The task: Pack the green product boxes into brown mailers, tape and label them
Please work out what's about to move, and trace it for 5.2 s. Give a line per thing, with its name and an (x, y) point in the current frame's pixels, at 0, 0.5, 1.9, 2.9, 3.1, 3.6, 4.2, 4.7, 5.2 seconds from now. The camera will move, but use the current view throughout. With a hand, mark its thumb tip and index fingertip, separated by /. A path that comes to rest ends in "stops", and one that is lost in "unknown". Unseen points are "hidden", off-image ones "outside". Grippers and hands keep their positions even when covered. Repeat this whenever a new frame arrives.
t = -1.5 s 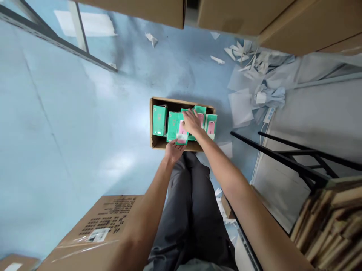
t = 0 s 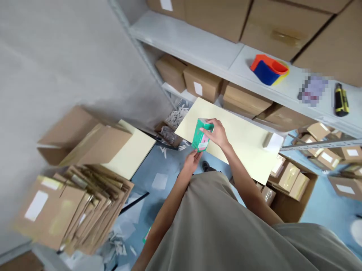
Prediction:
green product box with pink picture: (202, 135) (211, 110) (213, 103) (213, 106) (214, 106) (214, 104) (212, 103) (212, 105) (207, 107)
left hand: (198, 150)/(195, 148) (202, 125)/(200, 123) (204, 122)/(203, 119) (202, 115)/(204, 122) (206, 120)/(206, 120) (201, 115)/(202, 116) (204, 120)/(203, 119) (201, 117)/(201, 119) (205, 102)/(209, 107)
right hand: (201, 127)/(204, 124) (225, 101)/(222, 102) (218, 95)/(223, 94) (217, 95)/(216, 94) (218, 94)/(217, 94) (220, 94)/(222, 95) (220, 90)/(219, 94) (217, 94)/(217, 93) (202, 125)/(196, 115)

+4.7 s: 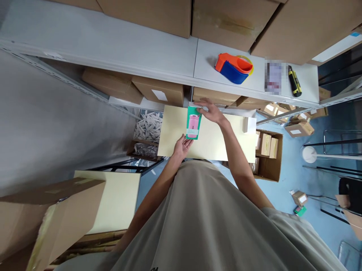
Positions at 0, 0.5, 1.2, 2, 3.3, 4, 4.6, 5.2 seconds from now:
green product box with pink picture: (193, 123) (190, 129) (197, 125) (193, 131) (172, 125) (171, 119) stops
left hand: (183, 133)/(184, 135) (182, 116)/(187, 120) (190, 141)/(184, 133) (189, 124)/(183, 119) (174, 135)/(167, 130) (162, 139)/(163, 136) (144, 202)/(146, 198) outside
right hand: (194, 109)/(192, 106) (194, 150)/(183, 143) (207, 105)/(203, 114) (199, 123)/(194, 133) (173, 114)/(174, 113) (173, 126)/(175, 119) (156, 175)/(155, 166) (122, 244)/(126, 231)

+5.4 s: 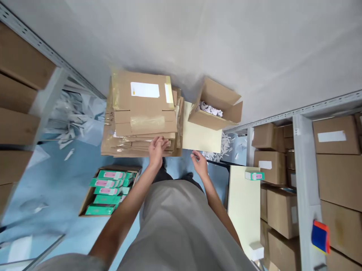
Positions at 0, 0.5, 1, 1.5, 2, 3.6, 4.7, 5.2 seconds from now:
brown cardboard mailer with white label: (144, 103) (146, 105) (141, 100) (236, 107) (265, 205) (266, 216) (263, 215) (267, 217)
left hand: (162, 137)/(158, 137) (154, 133)/(152, 136) (147, 123)/(146, 124) (216, 141)/(209, 137) (263, 190)/(256, 183) (261, 205)/(268, 195) (263, 200)/(255, 196) (263, 200)/(256, 197)
right hand: (191, 154)/(190, 152) (173, 128)/(175, 132) (161, 116)/(169, 123) (257, 174)/(252, 172) (272, 234)/(269, 234) (268, 231)/(272, 234) (269, 235)/(258, 219) (273, 237)/(260, 220)

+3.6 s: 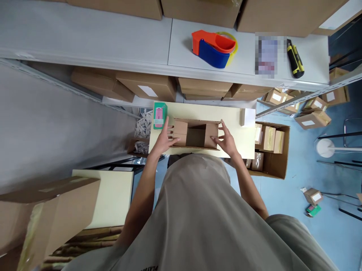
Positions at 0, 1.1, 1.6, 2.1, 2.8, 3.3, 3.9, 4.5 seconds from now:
brown cardboard mailer with white label: (196, 135) (196, 135) (198, 131) (197, 121) (198, 132) (197, 128) stops
orange and blue tape dispenser: (214, 49) (214, 49) (214, 49) (214, 49) (214, 49) (212, 47) (204, 115) (197, 140)
left hand: (180, 142)/(172, 120) (177, 133)/(180, 131) (180, 130)/(182, 128) (183, 118)/(179, 115) (181, 126)/(181, 127) (196, 83)/(198, 74) (198, 131)/(196, 128) (187, 131)/(185, 127)
right hand: (211, 137)/(220, 120) (215, 136)/(208, 128) (218, 131)/(208, 129) (213, 118)/(211, 122) (212, 128)/(214, 133) (211, 58)/(213, 42) (200, 123)/(200, 121) (197, 148)/(199, 143)

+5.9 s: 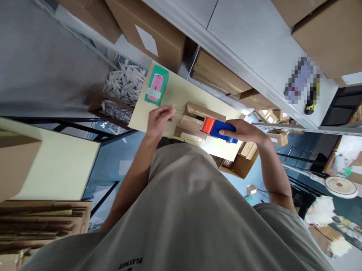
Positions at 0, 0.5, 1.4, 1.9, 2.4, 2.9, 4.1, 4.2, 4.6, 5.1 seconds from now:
brown cardboard mailer with white label: (198, 123) (198, 123) (203, 129) (205, 127) (205, 128) (201, 126) (197, 121) (197, 121) (204, 114) (198, 121)
orange and blue tape dispenser: (219, 129) (211, 124) (214, 127) (243, 137) (229, 132) (229, 138) stops
left hand: (178, 108)/(174, 112) (174, 108)/(172, 111) (194, 115)/(195, 108) (197, 117)/(196, 107) (198, 118)/(196, 107) (194, 119)/(182, 111) (174, 116)/(177, 111) (176, 112)/(178, 107) (175, 110)/(177, 115) (187, 128)/(177, 106)
right hand: (216, 133)/(224, 134) (206, 126)/(214, 127) (208, 131)/(215, 132) (233, 139)/(241, 141) (222, 133)/(225, 133) (221, 128)/(221, 130) (216, 130)/(213, 129) (218, 127)/(214, 126) (228, 130)/(218, 127) (201, 129)/(216, 125)

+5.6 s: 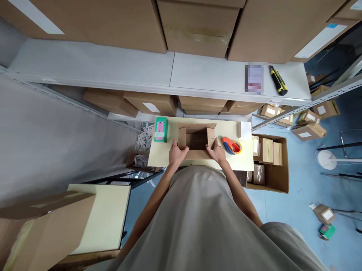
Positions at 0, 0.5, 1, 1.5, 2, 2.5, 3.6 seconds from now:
brown cardboard mailer with white label: (196, 140) (195, 140) (195, 136) (200, 138) (195, 137) (175, 155) (53, 268)
orange and blue tape dispenser: (231, 146) (231, 146) (231, 142) (217, 77) (210, 75) stops
left hand: (187, 147)/(177, 139) (177, 142)/(172, 138) (208, 143)/(208, 134) (213, 105)/(215, 97) (176, 128)/(172, 126) (149, 158)/(160, 162) outside
right hand: (205, 145)/(216, 138) (215, 147)/(216, 144) (226, 146)/(227, 146) (213, 92)/(218, 79) (224, 101)/(225, 93) (193, 149)/(194, 153) (45, 250)/(57, 227)

